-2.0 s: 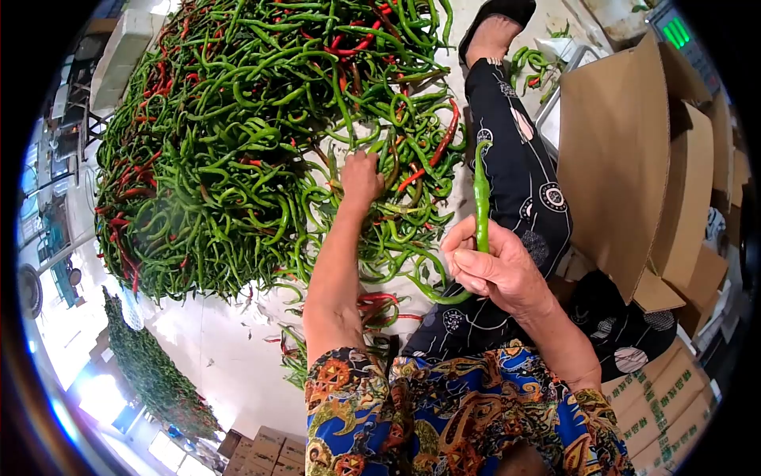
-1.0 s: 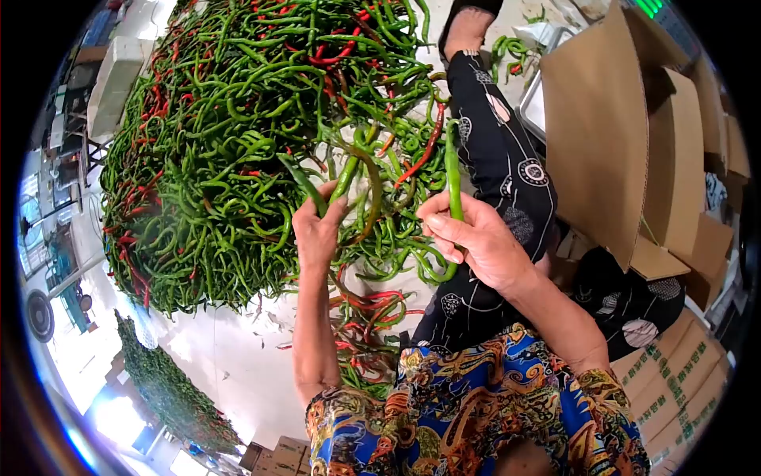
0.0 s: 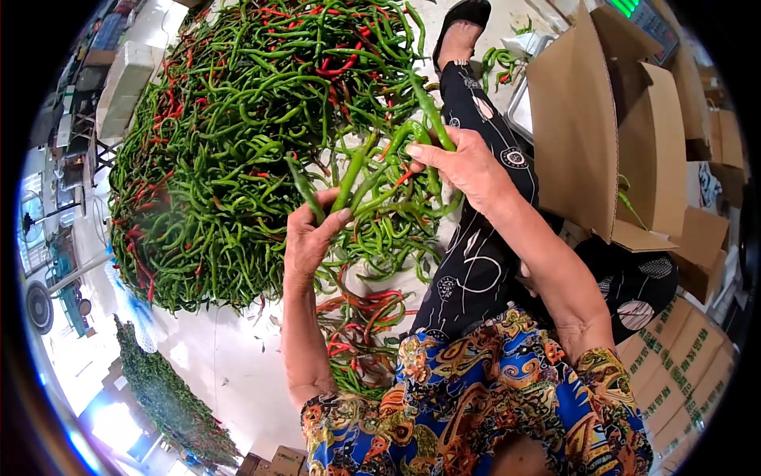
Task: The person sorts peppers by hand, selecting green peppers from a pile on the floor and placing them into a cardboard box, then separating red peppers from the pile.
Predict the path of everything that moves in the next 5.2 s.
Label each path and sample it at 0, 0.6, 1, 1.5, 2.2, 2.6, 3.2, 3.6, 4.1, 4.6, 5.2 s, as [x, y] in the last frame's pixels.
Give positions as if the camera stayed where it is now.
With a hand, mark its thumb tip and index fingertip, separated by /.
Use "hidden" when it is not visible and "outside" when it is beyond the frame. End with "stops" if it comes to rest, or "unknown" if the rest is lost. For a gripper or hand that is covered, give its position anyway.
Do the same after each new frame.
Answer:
long green pepper: [433, 119] [425, 138] [463, 117] [542, 117] [686, 181] hidden hidden hidden hidden hidden hidden
bunch of green peppers: [363, 184] [378, 187] [401, 207] [477, 188] [628, 228] [651, 207] [705, 271] [692, 263] [681, 212] [626, 108] hidden
left hand: [346, 212]/[343, 196] [361, 195]/[360, 181] [328, 183]/[339, 172] [380, 189]/[384, 180] [493, 194]/[491, 170] [649, 173]/[644, 163] [586, 220]/[579, 193] [626, 236]/[626, 231] [624, 218]/[631, 226] [565, 229]/[570, 225] [362, 257]/[362, 253]
right hand: [411, 151]/[414, 154] [400, 179]/[393, 170] [440, 128]/[422, 138] [514, 152]/[485, 157] [672, 187]/[651, 179] [651, 239]/[638, 180] [725, 268]/[722, 233] [726, 242]/[721, 220] [713, 207]/[708, 201] [633, 136]/[628, 129] [526, 288]/[516, 272]

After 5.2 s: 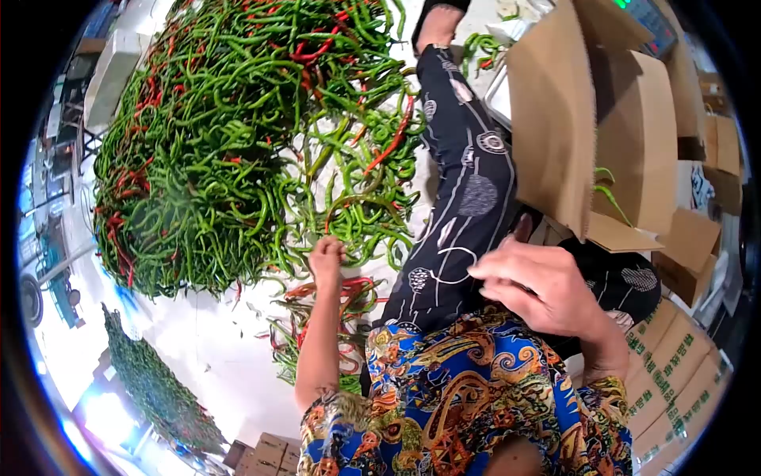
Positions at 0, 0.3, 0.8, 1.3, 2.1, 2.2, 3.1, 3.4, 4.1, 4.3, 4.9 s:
long red pepper: [396, 140] [396, 140] [388, 104] [403, 162] [277, 242] [319, 282] hidden hidden hidden hidden hidden
brownish green pepper: hidden hidden hidden hidden [404, 156] [409, 157] [410, 158] [404, 156] [407, 154] [397, 165] [431, 104]
curved green-brown pepper: [357, 198] [357, 198] [357, 198] [357, 198] [357, 198] [357, 198] [334, 284] hidden hidden hidden hidden
bunch of green peppers: hidden hidden hidden hidden hidden hidden hidden hidden [359, 164] [357, 162] [429, 143]
left hand: [335, 243]/[336, 239] [352, 205]/[345, 189] [377, 137]/[376, 133] [385, 185]/[379, 179] [324, 258]/[327, 255] [330, 297]/[331, 295] [325, 290]/[323, 284] [351, 191]/[336, 191] [366, 179]/[353, 181] [368, 190]/[361, 185] [338, 218]/[326, 214]
right hand: [493, 288]/[482, 271] [419, 256]/[413, 244] [413, 247]/[406, 234] [408, 249]/[400, 238] [397, 161]/[392, 168] [402, 158]/[397, 165] [403, 151]/[396, 159] [392, 155]/[389, 163] [392, 155]/[392, 158] [374, 171]/[384, 161] [417, 128]/[421, 129]

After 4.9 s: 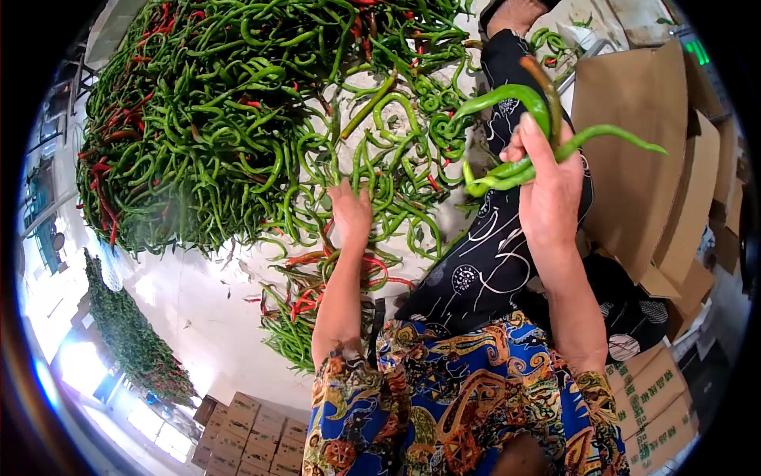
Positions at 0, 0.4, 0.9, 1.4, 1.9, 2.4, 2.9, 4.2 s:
brownish green pepper: [549, 101] [462, 106] [490, 90] [579, 80] [559, 68] [562, 64] [523, 70] hidden
bunch of green peppers: [535, 143] [478, 158] [495, 151] [559, 132] [549, 123] [554, 123] [526, 131] [465, 160]
left hand: [362, 187]/[349, 180] [380, 158]/[371, 147] [409, 237]/[418, 214] [374, 174]/[370, 167] [404, 174]/[410, 150] [393, 189]/[389, 170] [416, 219]/[411, 214] [408, 207]/[403, 192]
right hand: [530, 122]/[526, 123] [454, 138]/[456, 128] [484, 121]/[483, 126] [548, 114]/[552, 111] [541, 100]/[539, 92] [543, 101]/[544, 99] [509, 111]/[512, 108] [442, 162]/[444, 144]

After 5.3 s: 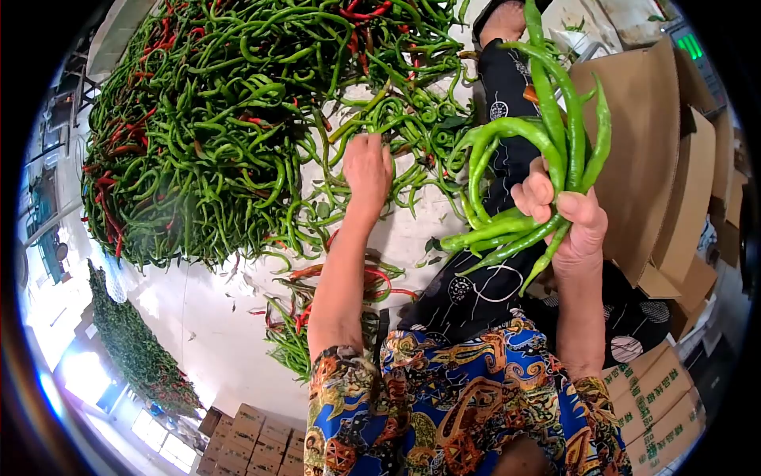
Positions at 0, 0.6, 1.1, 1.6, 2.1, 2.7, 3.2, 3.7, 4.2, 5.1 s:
brownish green pepper: [531, 95] hidden hidden hidden [658, 151] [712, 300] [684, 316] [658, 329] [606, 299] hidden
bunch of green peppers: [549, 173] [544, 173] [540, 178] [542, 178] [632, 225] [682, 327] [670, 303] [618, 319] [544, 277] [566, 278]
small bunch of green peppers: hidden [366, 168] [351, 180] [334, 206] [363, 206] [689, 144] hidden hidden hidden hidden
left hand: [387, 146]/[379, 143] [387, 179]/[373, 173] [348, 175]/[353, 162] [294, 177]/[308, 146] [313, 163]/[336, 127] [716, 100]/[710, 98] [670, 358]/[672, 293] [642, 343]/[638, 306] [557, 292]/[583, 308] [588, 292]/[586, 268]
right hand: [571, 202]/[541, 164] [551, 203]/[522, 159] [547, 201]/[519, 174] [561, 201]/[527, 162] [655, 269]/[633, 229] [678, 367]/[690, 328] [665, 357]/[682, 302] [637, 357]/[638, 341] [600, 323]/[601, 290] [558, 377]/[594, 324]

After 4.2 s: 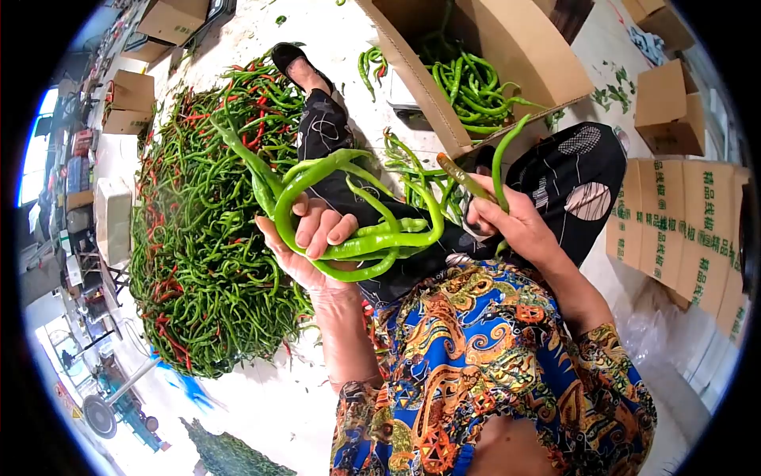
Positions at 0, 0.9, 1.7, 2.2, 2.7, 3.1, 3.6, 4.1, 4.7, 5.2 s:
bunch of green peppers: [333, 214] [355, 202] outside [439, 32] hidden hidden hidden hidden hidden hidden
left hand: [256, 218]/[294, 212] [316, 200]/[363, 183] [357, 208]/[372, 186] [310, 233]/[313, 227] [364, 269]/[366, 267] [333, 238]/[329, 235] [341, 248]/[341, 248] [330, 259]/[321, 257] [314, 299]/[306, 297] [322, 301]/[317, 295]
right hand: [479, 205]/[465, 180] [382, 271]/[391, 212] outside [483, 17]/[483, 15] [358, 215]/[347, 208] [316, 213]/[312, 205] [306, 188]/[316, 181] [308, 205]/[308, 203] [310, 217]/[308, 221] [308, 216]/[310, 220]

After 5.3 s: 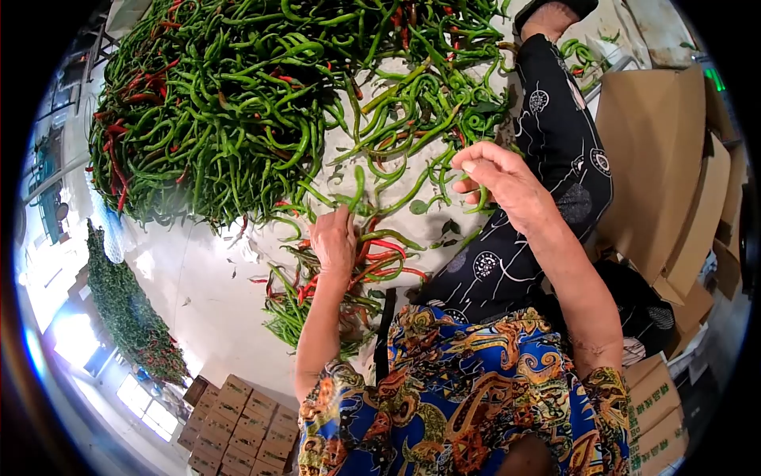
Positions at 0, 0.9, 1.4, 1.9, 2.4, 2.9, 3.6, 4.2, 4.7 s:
bunch of green peppers: [358, 190] [484, 184] [456, 200] [608, 160] [599, 157] [601, 151] [541, 128] [548, 125] [528, 129]
thin green pepper: hidden hidden hidden hidden hidden hidden hidden [390, 119] [399, 174]
left hand: [350, 220]/[347, 212] [375, 212]/[354, 203] [455, 244]/[450, 224] [404, 183]/[401, 177] [482, 129]/[476, 114] [446, 128]/[448, 125] [500, 158]/[495, 140] [410, 140]/[406, 134] [367, 154]/[374, 140]
right hand: [467, 164]/[455, 164] [466, 156]/[464, 158] [434, 193]/[438, 179] [596, 145]/[596, 135] [585, 147]/[586, 139] [590, 137]/[584, 128] [521, 132]/[528, 115] [528, 125]/[534, 106] [505, 130]/[513, 106]

